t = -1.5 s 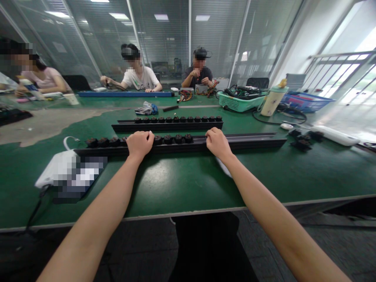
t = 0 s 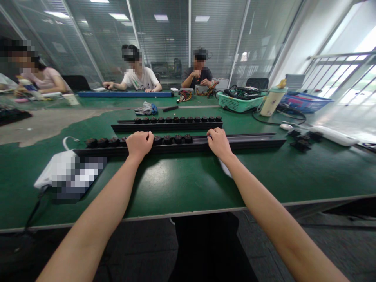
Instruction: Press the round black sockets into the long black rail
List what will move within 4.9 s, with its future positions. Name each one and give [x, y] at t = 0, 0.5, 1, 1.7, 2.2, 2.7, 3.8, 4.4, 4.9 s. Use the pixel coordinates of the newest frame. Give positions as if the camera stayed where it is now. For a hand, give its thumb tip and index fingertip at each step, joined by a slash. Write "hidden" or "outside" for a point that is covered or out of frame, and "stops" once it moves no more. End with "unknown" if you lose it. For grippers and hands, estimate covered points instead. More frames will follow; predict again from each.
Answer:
right hand: [210, 137]/[206, 136] [211, 136]/[206, 138] [212, 136]/[207, 138] [214, 136]/[209, 138] [215, 136]/[210, 138] [217, 136]/[210, 137] [219, 137]/[213, 137] stops

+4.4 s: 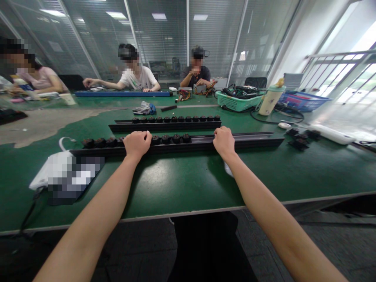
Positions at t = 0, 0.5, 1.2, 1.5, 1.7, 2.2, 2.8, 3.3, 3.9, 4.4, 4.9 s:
right hand: [219, 136]/[212, 136] [220, 136]/[214, 136] [222, 137]/[215, 135] [223, 136]/[216, 135] [223, 137]/[216, 135] [224, 137]/[216, 135] [225, 137]/[217, 135] [226, 137]/[218, 135] [227, 137]/[219, 135] stops

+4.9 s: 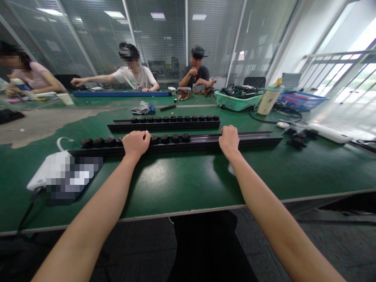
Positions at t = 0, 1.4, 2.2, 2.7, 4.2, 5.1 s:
round black socket: [222, 135] [225, 134] [227, 134] [228, 134] [232, 133] [235, 133]
right hand: [228, 135]/[220, 133] [230, 135]/[223, 133] [231, 135]/[224, 133] [231, 134]/[225, 133] [236, 134]/[229, 132] [237, 134]/[232, 133]

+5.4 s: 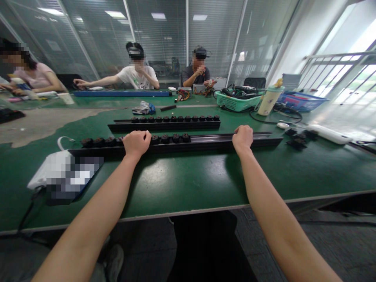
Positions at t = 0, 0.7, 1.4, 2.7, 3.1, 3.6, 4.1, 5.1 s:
round black socket: [237, 133] [240, 133] [241, 134] [249, 132] stops
right hand: [239, 134]/[234, 133] [241, 134]/[236, 133] [243, 135]/[237, 133] [248, 134]/[242, 134] [246, 134]/[242, 134] [248, 134]/[241, 132] stops

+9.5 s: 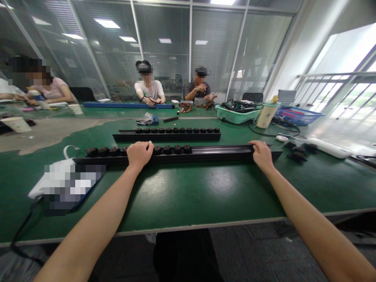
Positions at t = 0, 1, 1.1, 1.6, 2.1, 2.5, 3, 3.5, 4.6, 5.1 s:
round black socket: [255, 146] [258, 147] [258, 147] [259, 147] [260, 146] [260, 147] [260, 146] [262, 147] [266, 147] [265, 147]
right hand: [254, 148]/[247, 145] [257, 147]/[250, 145] [257, 147]/[251, 145] [259, 147]/[252, 144] [259, 147]/[253, 143] [260, 147]/[253, 144] [260, 147]/[254, 144] [261, 146]/[255, 144] [259, 147]/[263, 147] [259, 147]/[262, 147]

